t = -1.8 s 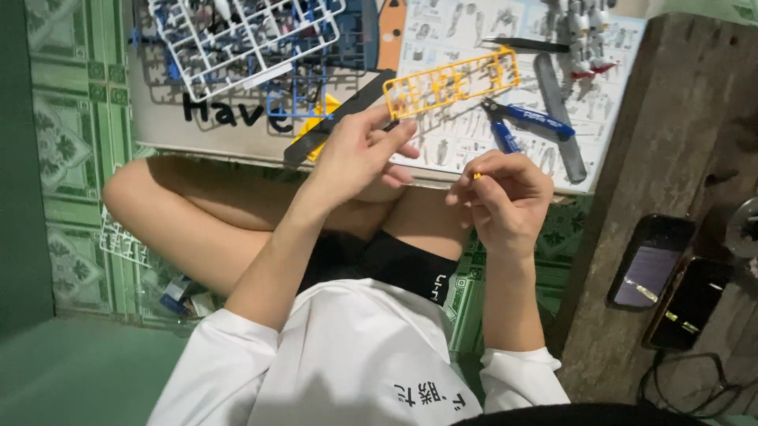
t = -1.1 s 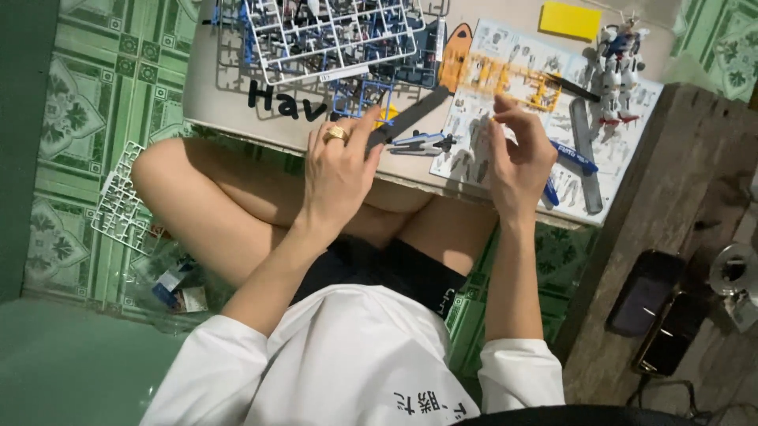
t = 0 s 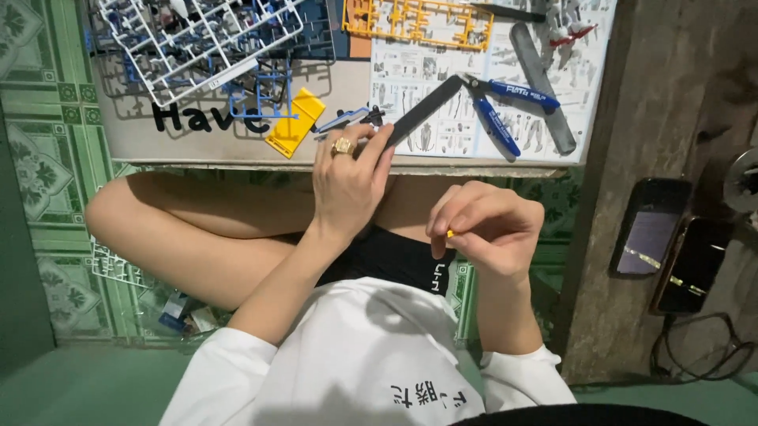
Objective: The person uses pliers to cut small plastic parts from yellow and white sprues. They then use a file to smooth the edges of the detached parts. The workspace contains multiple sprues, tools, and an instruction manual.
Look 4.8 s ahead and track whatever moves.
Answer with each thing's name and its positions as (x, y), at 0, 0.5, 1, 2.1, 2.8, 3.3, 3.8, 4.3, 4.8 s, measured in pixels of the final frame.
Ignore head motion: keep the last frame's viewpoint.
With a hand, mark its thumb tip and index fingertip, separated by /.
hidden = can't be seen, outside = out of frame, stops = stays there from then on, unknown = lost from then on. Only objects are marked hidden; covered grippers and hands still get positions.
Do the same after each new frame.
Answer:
black sanding file: (415, 118) (413, 114) (399, 116) (401, 115) (404, 115) (403, 118) (389, 124) stops
tiny yellow plastic part: (450, 234) hidden hidden hidden hidden hidden (451, 191) (414, 246) (411, 254)
left hand: (394, 146)/(393, 126) (395, 145)/(391, 126) (379, 142)/(379, 123) (380, 141)/(380, 122) (377, 142)/(381, 125) (378, 144)/(381, 129) (377, 167)/(377, 158) (394, 254)/(391, 240) (396, 233)/(399, 231)
right hand: (448, 235)/(460, 229) (441, 109)/(433, 106) (410, 110)/(402, 107) (407, 109)/(405, 108) (408, 115)/(405, 114) (406, 123)/(403, 118) (453, 193)/(455, 182) (425, 246)/(428, 238) (414, 257)/(419, 250)

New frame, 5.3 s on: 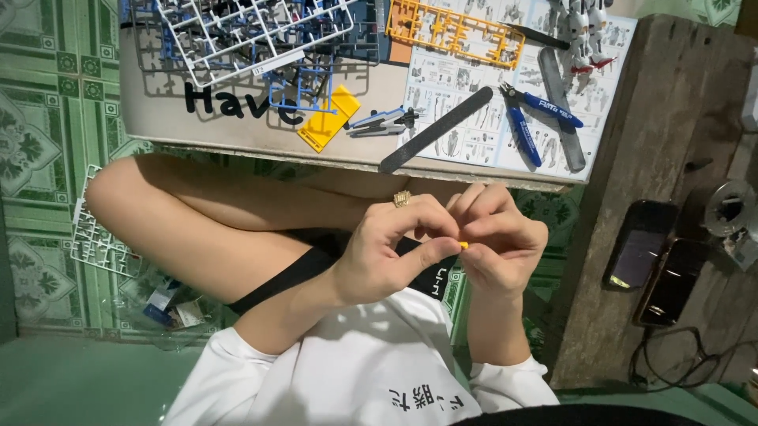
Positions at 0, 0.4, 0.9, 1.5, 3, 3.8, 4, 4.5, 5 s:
black sanding file: (436, 130) (436, 130) (436, 130) (436, 130) (423, 133) (426, 130) (427, 130) (429, 157) (429, 157)
tiny yellow plastic part: (463, 245) (463, 242) (452, 218) hidden hidden hidden hidden (461, 216) (456, 246)
left hand: (455, 244)/(460, 244) (455, 243)/(458, 239) (455, 219)/(455, 216) (445, 211)/(457, 217) (398, 163)/(404, 144) (401, 158)/(406, 141) (403, 159)/(407, 141) (448, 246)/(450, 225) (453, 259)/(456, 252)
right hand: (461, 249)/(468, 232) (460, 243)/(466, 232) (453, 216)/(448, 213) (434, 201)/(435, 199) (449, 126)/(448, 115) (448, 127)/(447, 116) (442, 131)/(442, 124) (467, 213)/(459, 211) (461, 233)/(447, 234)

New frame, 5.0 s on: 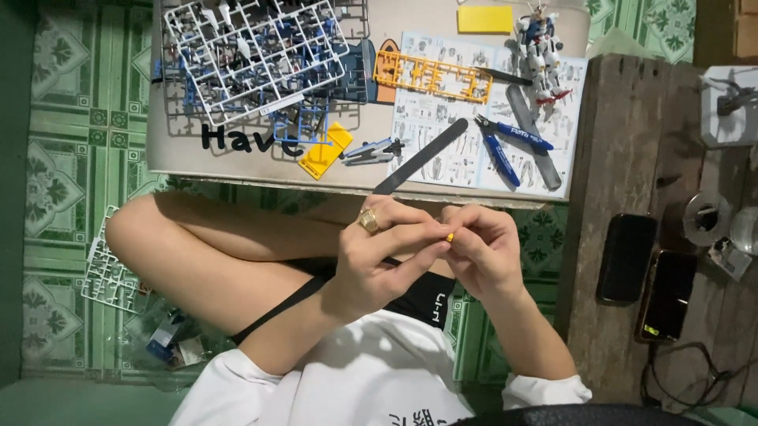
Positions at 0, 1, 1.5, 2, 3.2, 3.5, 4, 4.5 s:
black sanding file: (420, 157) (420, 157) (418, 159) (415, 142) (371, 120) stops
tiny yellow plastic part: (450, 237) (397, 228) hidden hidden hidden hidden hidden (433, 162)
left hand: (446, 241)/(447, 231) (399, 232)/(398, 227) (365, 242)/(365, 237) (353, 233)/(359, 225) (393, 190)/(397, 177) (417, 182)/(424, 166) (423, 168)/(428, 154) (296, 187)/(300, 175)
right hand: (455, 231)/(444, 235) (485, 183)/(481, 173) (438, 164)/(424, 148) (461, 121)/(444, 107) (489, 171)/(503, 127) (489, 171)/(502, 127) (491, 172)/(502, 128) (495, 173)/(508, 127)

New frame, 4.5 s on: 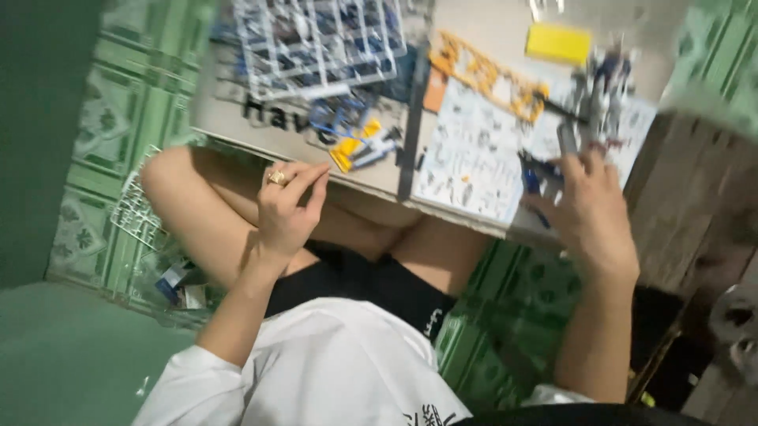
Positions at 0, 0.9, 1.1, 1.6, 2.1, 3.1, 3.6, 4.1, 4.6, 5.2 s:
blue-handled cutting pliers: (537, 173) (537, 173) (537, 173) (537, 173) (537, 167) (656, 180) (637, 178) (635, 176) (623, 177) (606, 179)
large white plastic sprue: (317, 41) (317, 41) (310, 38) (308, 59) (326, 82) (450, 154) (490, 182) (489, 199) (485, 200) (465, 194)
left hand: (322, 175)/(328, 165) (252, 103)/(260, 99) (236, 90)/(244, 94) (253, 110)/(248, 87) (267, 151)/(259, 118) (347, 209)/(354, 179) (377, 237)/(390, 204) (377, 255)/(391, 233) (372, 250)/(389, 233) (364, 236)/(378, 216)
right hand: (530, 203)/(557, 159) (536, 204)/(560, 165) (533, 202)/(553, 162) (531, 203)/(546, 163) (527, 200)/(553, 158) (628, 177)/(618, 166) (596, 192)/(590, 165) (604, 190)/(590, 171) (596, 191)/(583, 170) (577, 195)/(568, 168)

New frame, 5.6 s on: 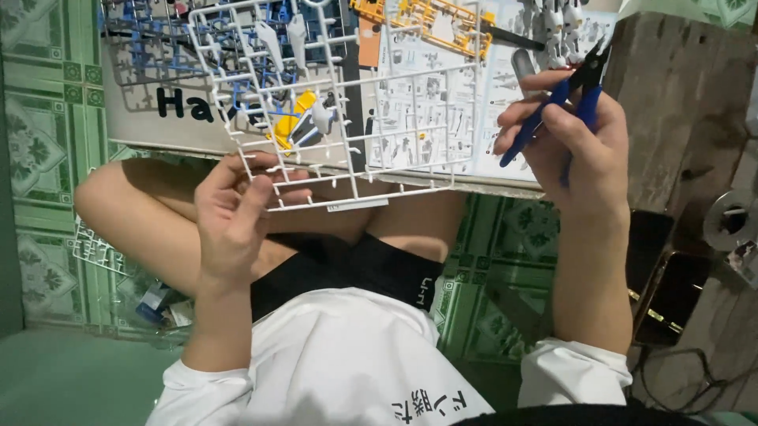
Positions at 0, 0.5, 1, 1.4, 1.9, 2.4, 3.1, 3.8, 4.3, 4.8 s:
blue-handled cutting pliers: (574, 95) (601, 84) (586, 81) (571, 94) (584, 88) (582, 90) (581, 96) (620, 80) (623, 112) (621, 110)
large white plastic sprue: (346, 101) (323, 97) (369, 123) (392, 135) (362, 123) (354, 116) (371, 133) (329, 122) (311, 125) (327, 122)
left hand: (267, 182)/(271, 161) (253, 178)/(259, 157) (290, 196)/(298, 175) (301, 210)/(311, 189) (289, 193)/(296, 172) (278, 192)/(290, 170) (279, 196)/(296, 179) (247, 189)/(263, 170) (237, 192)/(252, 175) (254, 187)/(269, 169)
right hand: (553, 116)/(534, 82) (578, 100)/(564, 66) (556, 102)/(555, 66) (535, 118)/(541, 76) (551, 107)/(554, 72) (548, 109)/(554, 101) (543, 113)/(555, 101) (663, 60)/(602, 51) (677, 67)/(609, 99) (682, 73)/(604, 102)

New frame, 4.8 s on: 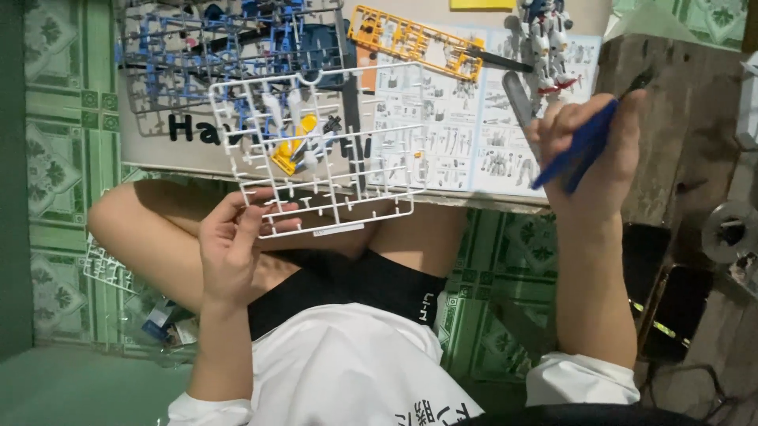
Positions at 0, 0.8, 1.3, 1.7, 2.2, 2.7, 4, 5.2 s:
blue-handled cutting pliers: (592, 135) (557, 159) (564, 151) (572, 140) (593, 123) (576, 142) (585, 147) (575, 136)
large white plastic sprue: (324, 149) (368, 165) (386, 192) (391, 202) (398, 206) (400, 204) (395, 194) (389, 186)
left hand: (256, 210)/(270, 194) (287, 227)/(302, 210) (295, 254)/(315, 234) (297, 261)/(317, 245) (298, 268)/(320, 248) (300, 263)/(320, 245) (302, 249)/(323, 230) (294, 241)/(314, 225)
right hand: (643, 101)/(576, 127) (602, 140)/(558, 164) (585, 126)/(558, 146) (613, 116)/(576, 127) (625, 101)/(594, 114) (617, 101)/(579, 128) (630, 102)/(576, 112) (607, 112)/(585, 68)

